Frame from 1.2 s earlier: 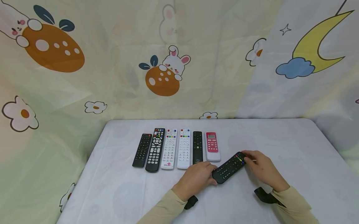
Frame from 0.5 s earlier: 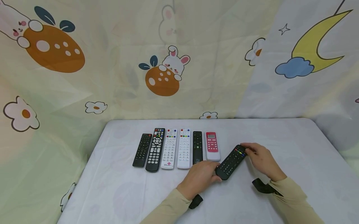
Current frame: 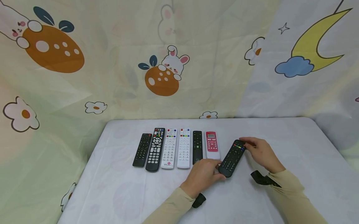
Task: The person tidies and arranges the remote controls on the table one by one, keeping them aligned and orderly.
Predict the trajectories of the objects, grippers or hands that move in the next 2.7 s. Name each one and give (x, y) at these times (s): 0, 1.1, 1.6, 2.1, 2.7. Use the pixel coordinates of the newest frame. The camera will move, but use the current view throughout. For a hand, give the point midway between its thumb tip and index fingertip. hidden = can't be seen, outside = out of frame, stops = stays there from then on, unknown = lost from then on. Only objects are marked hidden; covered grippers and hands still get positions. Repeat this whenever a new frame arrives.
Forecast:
black remote control with rounded ends: (232, 158) (234, 150) (232, 148) (231, 146) (230, 145)
left hand: (226, 173) (231, 164) (231, 163) stops
right hand: (245, 141) (241, 132) (235, 130) (232, 128) (230, 128)

